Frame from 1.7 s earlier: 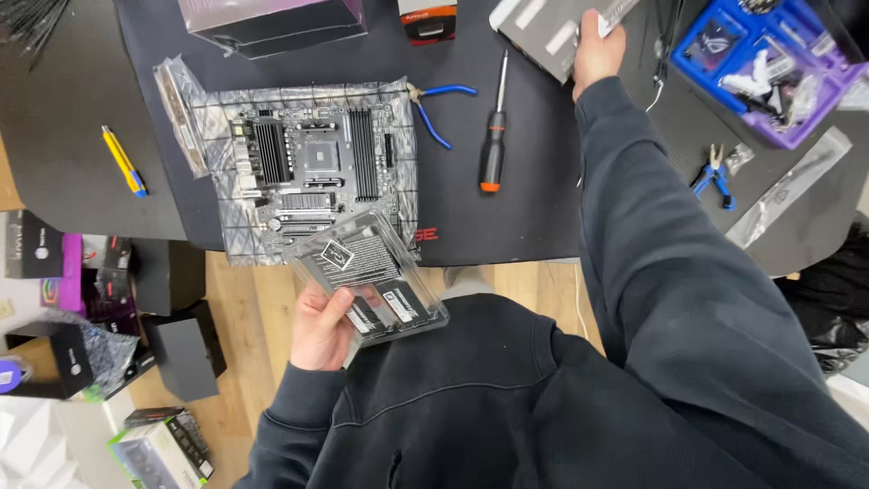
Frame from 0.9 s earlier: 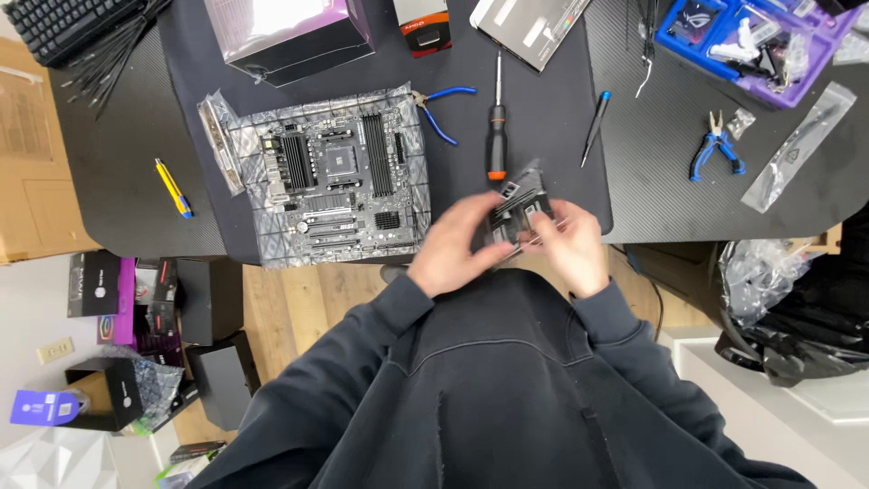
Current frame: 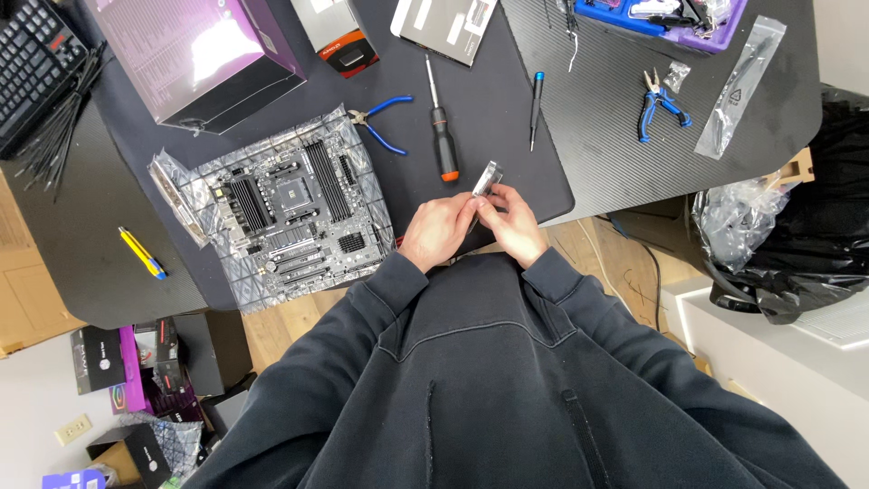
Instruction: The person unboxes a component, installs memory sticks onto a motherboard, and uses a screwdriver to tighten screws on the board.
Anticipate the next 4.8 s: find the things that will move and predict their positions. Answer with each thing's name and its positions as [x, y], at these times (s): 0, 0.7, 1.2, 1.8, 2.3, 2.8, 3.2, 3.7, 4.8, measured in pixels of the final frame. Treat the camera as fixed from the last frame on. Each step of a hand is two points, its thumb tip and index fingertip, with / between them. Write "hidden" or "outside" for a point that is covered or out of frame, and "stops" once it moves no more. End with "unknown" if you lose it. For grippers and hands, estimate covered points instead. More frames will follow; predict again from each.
left hand: [478, 201]/[481, 197] [477, 201]/[478, 201] [478, 203]/[476, 199] [474, 200]/[474, 201] [474, 200]/[472, 204] [470, 200]/[465, 207] [467, 199]/[466, 201] [450, 192]/[452, 188] [423, 197]/[424, 194]
right hand: [479, 195]/[494, 187] [480, 194]/[502, 186] [477, 192]/[497, 183] [474, 191]/[496, 182] [475, 190]/[497, 181] [472, 189]/[496, 182] [472, 190]/[497, 184] [474, 195]/[498, 185] [483, 238]/[495, 183]

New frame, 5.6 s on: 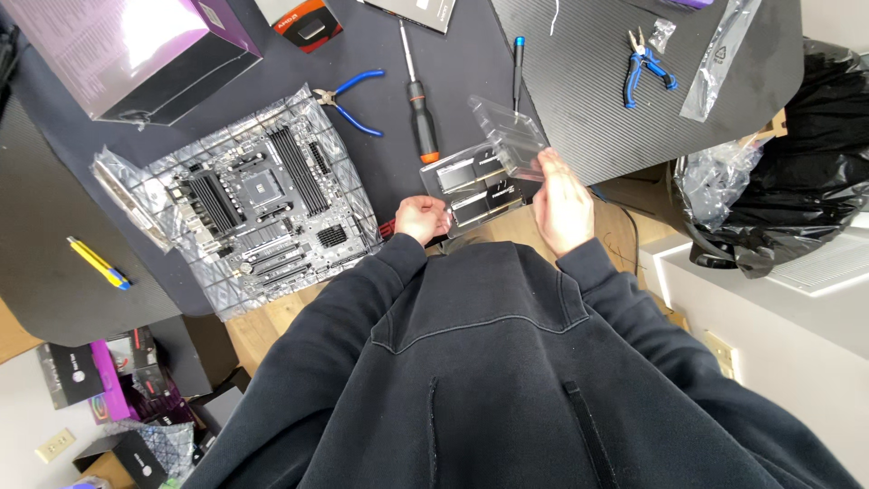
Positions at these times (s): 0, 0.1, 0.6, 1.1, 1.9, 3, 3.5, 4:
clear plastic memory tray: [470, 189] [471, 187] [469, 181] [458, 181] [439, 192] [313, 253] [313, 253] [446, 193]
clear plastic lid: [511, 137] [514, 141] [557, 113] outside outside stops
black and white memory stick: [468, 171] [468, 169] [467, 163] [454, 163] [431, 177] [379, 202] [379, 202] [446, 174]
black and white memory stick: [482, 205] [482, 203] [478, 198] [467, 196] [440, 212] hidden [417, 227] [462, 206]
left hand: [442, 207]/[443, 206] [441, 206]/[443, 208] [434, 195]/[435, 214] [353, 280]/[359, 280] [331, 297]/[338, 297] [205, 336]/[219, 333] [200, 349]/[213, 344] [242, 322]/[250, 319]
right hand: [544, 187]/[537, 156] [549, 189]/[543, 161] [570, 173]/[570, 140] outside [437, 183]/[430, 164] [303, 139]/[270, 124] [331, 175]/[301, 151] [485, 178]/[476, 156]

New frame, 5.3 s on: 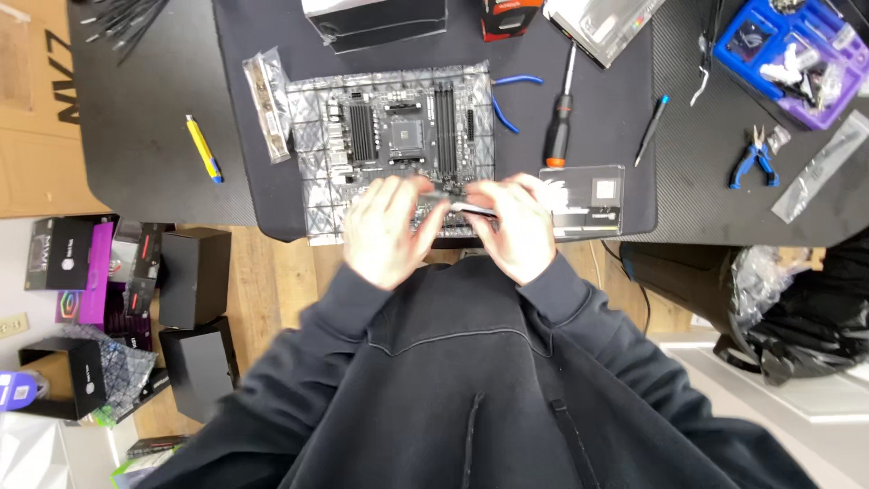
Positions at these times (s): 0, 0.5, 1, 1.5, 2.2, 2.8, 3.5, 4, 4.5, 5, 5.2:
black and white memory stick: [459, 206] [446, 217] [435, 179] [446, 202] [420, 134] [433, 123] [438, 123] [437, 123] [438, 122] [445, 126] [442, 138]
left hand: [441, 198]/[431, 191] [446, 232]/[430, 224] [428, 189]/[423, 198] [439, 211]/[429, 191] [422, 134]/[413, 161] [435, 128]/[417, 153] [441, 128]/[426, 147] [440, 129]/[428, 145] [449, 126]/[424, 140] [440, 77]/[425, 42] [443, 95]/[427, 69]
right hand: [466, 207]/[470, 182] [449, 219]/[440, 199] [448, 201]/[450, 184] [453, 201]/[448, 192] [552, 198]/[545, 190] [559, 204]/[551, 198] [556, 209]/[548, 203] [554, 208]/[546, 202] [543, 210]/[537, 202] [483, 172]/[511, 155] [459, 161]/[502, 143]

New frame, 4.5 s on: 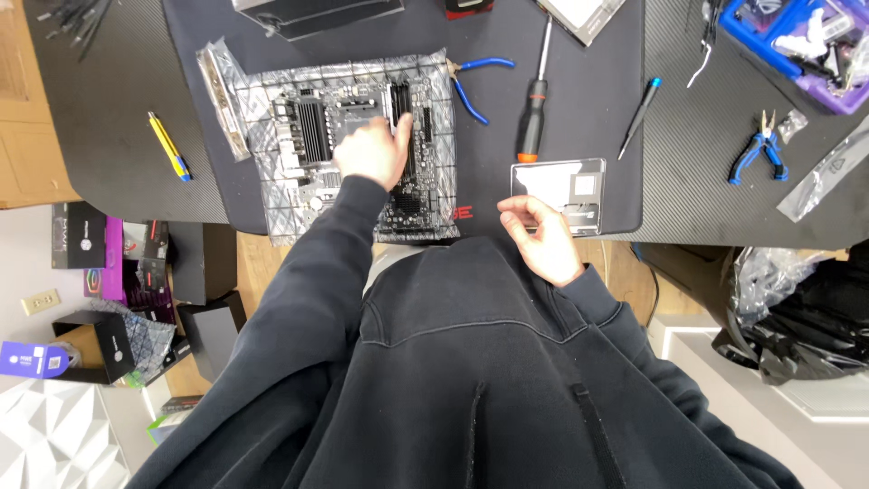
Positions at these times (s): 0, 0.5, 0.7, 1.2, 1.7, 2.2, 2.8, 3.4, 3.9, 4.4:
black and white memory stick: [392, 115] [398, 124] [400, 134] [401, 134] [404, 134] [392, 111] stops
black and white memory stick: [576, 215] [576, 215] [576, 215] [576, 215] [576, 215] [556, 204] [550, 217] [449, 217] [412, 174] [406, 121]
left hand: [403, 120]/[381, 134] [383, 70]/[370, 27] [390, 89]/[380, 54] [398, 99]/[387, 75] [400, 98]/[386, 77] [377, 129]/[369, 96] [404, 219]/[408, 213] [408, 236]/[401, 217] [405, 205]/[389, 217] [413, 132]/[392, 151]
right hand: [503, 214]/[497, 204] [441, 171]/[476, 147] [414, 160]/[468, 134] [389, 159]/[438, 145] [388, 157]/[419, 139] [555, 208]/[559, 189] [564, 229]/[568, 225] [449, 223]/[449, 217] [434, 208]/[454, 149] [529, 210]/[519, 200]

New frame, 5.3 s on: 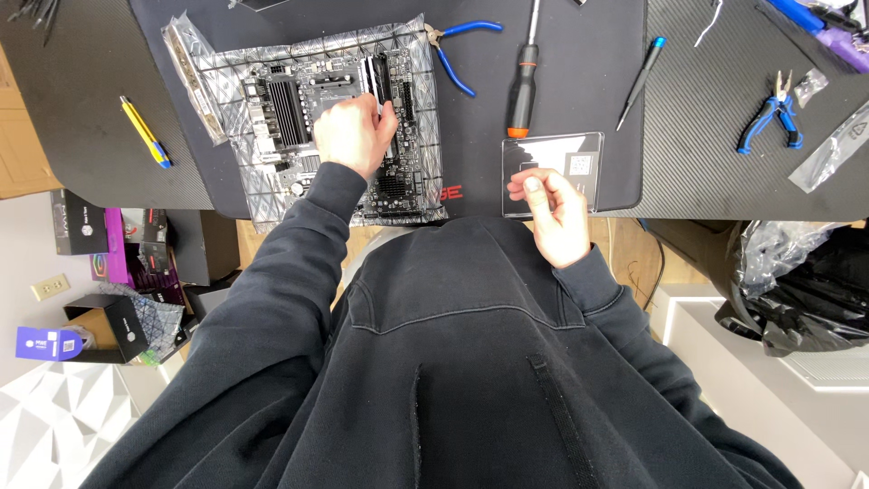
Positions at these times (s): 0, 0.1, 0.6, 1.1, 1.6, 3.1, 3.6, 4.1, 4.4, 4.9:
black and white memory stick: [369, 82] [369, 82] [369, 82] [369, 82] [369, 82] [369, 82] [369, 82] [369, 82] [377, 109] [381, 119]
black and white memory stick: [382, 92] [381, 92] [384, 91] [385, 97] [383, 94] [386, 91] [379, 108] [383, 113] [379, 105] [385, 116]
left hand: [390, 107]/[371, 129] [390, 108]/[373, 130] [391, 110]/[376, 126] [392, 112]/[376, 122] [392, 112]/[379, 125] [395, 105]/[379, 128] [371, 150]/[363, 172] [384, 76]/[376, 8] [388, 77]/[374, 51] [394, 85]/[377, 44]
right hand: [530, 177]/[513, 179] [531, 178]/[514, 178] [527, 179]/[511, 178] [521, 178]/[506, 179] [522, 179]/[509, 178] [508, 187]/[497, 185] [489, 186]/[488, 177] [402, 152]/[441, 130] [384, 142]/[416, 132] [386, 146]/[411, 138]

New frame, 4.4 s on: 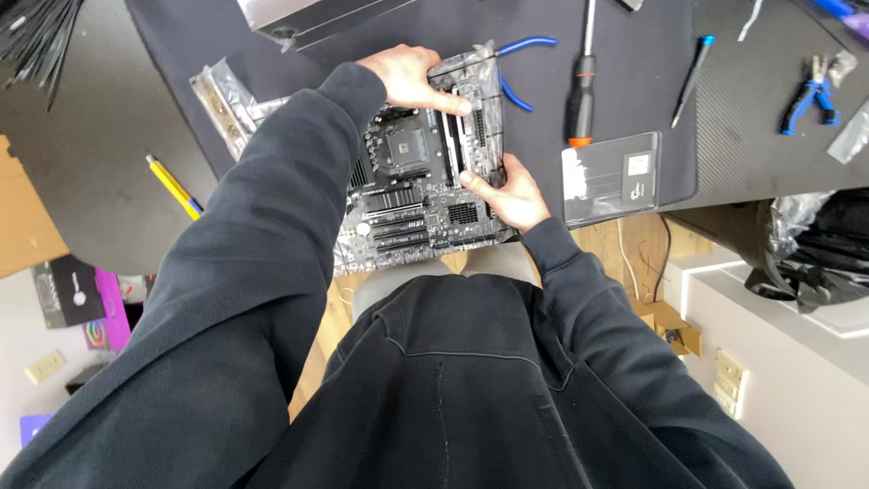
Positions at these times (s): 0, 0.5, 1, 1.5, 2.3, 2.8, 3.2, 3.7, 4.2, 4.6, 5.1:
left hand: [470, 110]/[435, 83] [470, 117]/[434, 75] [476, 102]/[436, 64] [478, 101]/[436, 73] [417, 94]/[403, 75] [317, 278]/[325, 275] [324, 282]/[328, 280] stops
right hand: [465, 174]/[481, 158] [461, 177]/[475, 165] [462, 176]/[477, 161] [463, 172]/[476, 156] [456, 174]/[478, 167] [442, 155]/[450, 102] [436, 151]/[444, 105] [438, 136]/[432, 101] [444, 129]/[451, 91] [449, 175]/[455, 130] [456, 185]/[462, 155]

